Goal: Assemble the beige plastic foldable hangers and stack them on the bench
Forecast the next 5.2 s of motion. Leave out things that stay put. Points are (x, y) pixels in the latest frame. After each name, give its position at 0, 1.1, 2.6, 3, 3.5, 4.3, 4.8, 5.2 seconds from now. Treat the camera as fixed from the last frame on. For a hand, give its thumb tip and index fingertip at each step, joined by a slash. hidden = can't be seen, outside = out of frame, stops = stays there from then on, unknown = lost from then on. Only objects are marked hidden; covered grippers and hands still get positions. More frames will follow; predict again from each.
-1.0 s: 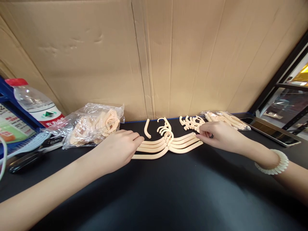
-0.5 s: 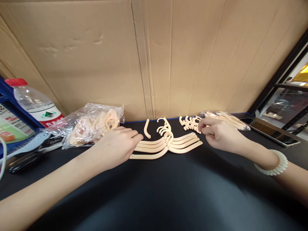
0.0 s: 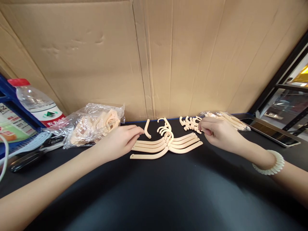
beige hanger arm (base of the assembled hanger): (147, 129) (148, 132) (155, 160) (151, 161) (151, 167) (151, 166) (152, 160) (151, 158)
beige hanger hook: (161, 119) (160, 119) (192, 145) (186, 139) (184, 142) (184, 142) (188, 143) (190, 146)
right hand: (210, 132)/(212, 135) (165, 126)/(163, 127) (182, 153)/(182, 151) (180, 156)/(177, 158) (179, 157)/(178, 160) (176, 157)/(181, 159) (177, 157)/(182, 158) (177, 159)/(180, 161)

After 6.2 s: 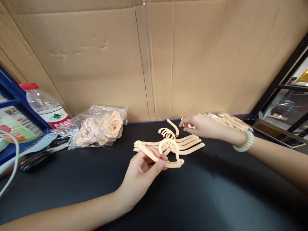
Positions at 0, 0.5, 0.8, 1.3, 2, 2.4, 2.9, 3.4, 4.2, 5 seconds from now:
beige hanger arm (base of the assembled hanger): (157, 160) (156, 159) (155, 159) (152, 159) (151, 161) (154, 163) (154, 162) (156, 163) (156, 162) (152, 147)
beige hanger hook: (171, 142) (170, 141) (169, 141) (166, 144) (171, 156) (172, 162) (172, 164) (173, 163) (173, 150) (167, 128)
beige hanger arm: (174, 126) (176, 122) (191, 122) (185, 136) (198, 146) (199, 145) (194, 146) (195, 159) (183, 145) (201, 144)
left hand: (166, 160)/(161, 159) (164, 158)/(160, 157) (164, 159)/(159, 158) (164, 157)/(155, 160) (167, 160)/(169, 166) (169, 163)/(171, 167) (169, 163)/(170, 167) (170, 164)/(173, 168) (169, 157)/(171, 163) (157, 143)/(152, 139)
right hand: (185, 128)/(180, 130) (180, 128)/(178, 129) (196, 121)/(193, 119) (194, 153)/(194, 153) (187, 163)/(185, 160) (188, 163)/(184, 160) (187, 164)/(183, 161) (186, 170)/(185, 170) (182, 168)/(186, 167) (204, 146)/(207, 141)

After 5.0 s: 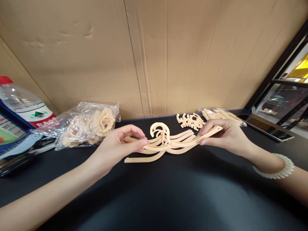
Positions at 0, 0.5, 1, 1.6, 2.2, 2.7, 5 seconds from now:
beige hanger arm (base of the assembled hanger): (144, 146) (151, 147) (153, 164) (151, 149) (149, 144) stops
beige hanger hook: (161, 125) (163, 113) (164, 135) (161, 126) (162, 123) stops
beige hanger arm: (195, 141) (194, 138) (187, 157) (180, 144) stops
stack of beige hangers: (164, 142) (164, 142) (164, 142) (161, 136) (161, 133) stops
left hand: (149, 141)/(144, 137) (147, 150)/(146, 149) (147, 161)/(142, 167) (144, 150)/(142, 153) (140, 145)/(144, 146) (142, 148)/(147, 149) (144, 147)/(149, 147)
right hand: (198, 143)/(201, 137) (197, 142)/(202, 137) (193, 159)/(197, 156) (194, 139)/(184, 142) (194, 137)/(185, 139) (207, 120)/(201, 121) unknown

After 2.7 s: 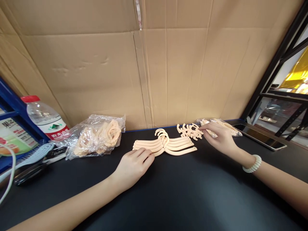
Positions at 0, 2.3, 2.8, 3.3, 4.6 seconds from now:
smartphone: (260, 137) hidden (259, 137) (259, 137) (300, 183)

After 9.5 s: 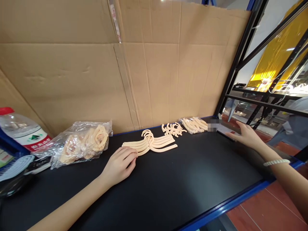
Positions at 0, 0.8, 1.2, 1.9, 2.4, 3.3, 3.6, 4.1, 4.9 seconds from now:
beige hanger arm (base of the assembled hanger): (140, 153) (140, 153) (140, 153) (139, 158) (137, 156) (132, 152) (128, 152) (130, 154) (132, 153)
beige hanger hook: (150, 135) (150, 135) (150, 135) (149, 136) (148, 133) (136, 134) (132, 135) (132, 138) (132, 139)
beige hanger arm: (164, 150) (164, 150) (164, 150) (164, 154) (162, 155) (153, 146) (154, 143) (156, 145) (155, 146)
small beige hanger clip: hidden hidden hidden (168, 130) (168, 129) (168, 123) (173, 124) (168, 128) (167, 130)
left hand: (134, 158)/(139, 157) (132, 158)/(135, 156) (134, 157)/(136, 156) (134, 157)/(136, 158) (134, 157)/(134, 158) (130, 155)/(133, 151) stops
right hand: (226, 132)/(233, 123) (177, 130)/(174, 130) (170, 133)/(168, 133) (171, 132)/(168, 134) (171, 132)/(169, 133) (174, 130)/(175, 130) (172, 134)/(172, 135) (170, 137)/(170, 140) (169, 141)/(171, 142)

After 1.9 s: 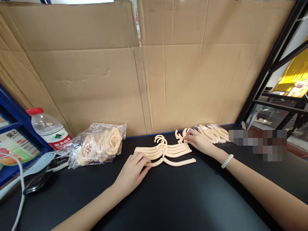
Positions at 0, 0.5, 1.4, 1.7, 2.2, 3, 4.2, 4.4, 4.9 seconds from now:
beige hanger arm (base of the assembled hanger): (152, 165) (151, 163) (146, 158) (142, 158) (143, 160) (146, 160) (145, 158) (148, 175) (153, 179)
beige hanger hook: (163, 141) (162, 138) (150, 138) (146, 140) (146, 143) (147, 144) (149, 128) (159, 140) (166, 158)
beige hanger arm: (180, 164) (178, 166) (169, 155) (170, 152) (173, 154) (172, 155) (177, 156) (182, 171) (192, 185)
small beige hanger clip: (185, 137) (185, 136) (190, 131) (197, 132) (191, 137) (190, 140) (201, 148) (210, 167) (216, 173)
left hand: (148, 165)/(150, 166) (148, 165)/(148, 165) (145, 162)/(147, 158) (144, 161)/(146, 156) (144, 161)/(147, 157) (144, 162)/(149, 158) (145, 162)/(147, 157) (146, 179)/(150, 177) (148, 185)/(149, 187)
right hand: (187, 139)/(183, 141) (187, 139)/(184, 140) (195, 139)/(195, 139) (191, 142)/(191, 143) (190, 147)/(190, 150) (189, 152)/(191, 153) (205, 149)/(204, 146) (213, 163)/(213, 159) (219, 168)/(218, 169)

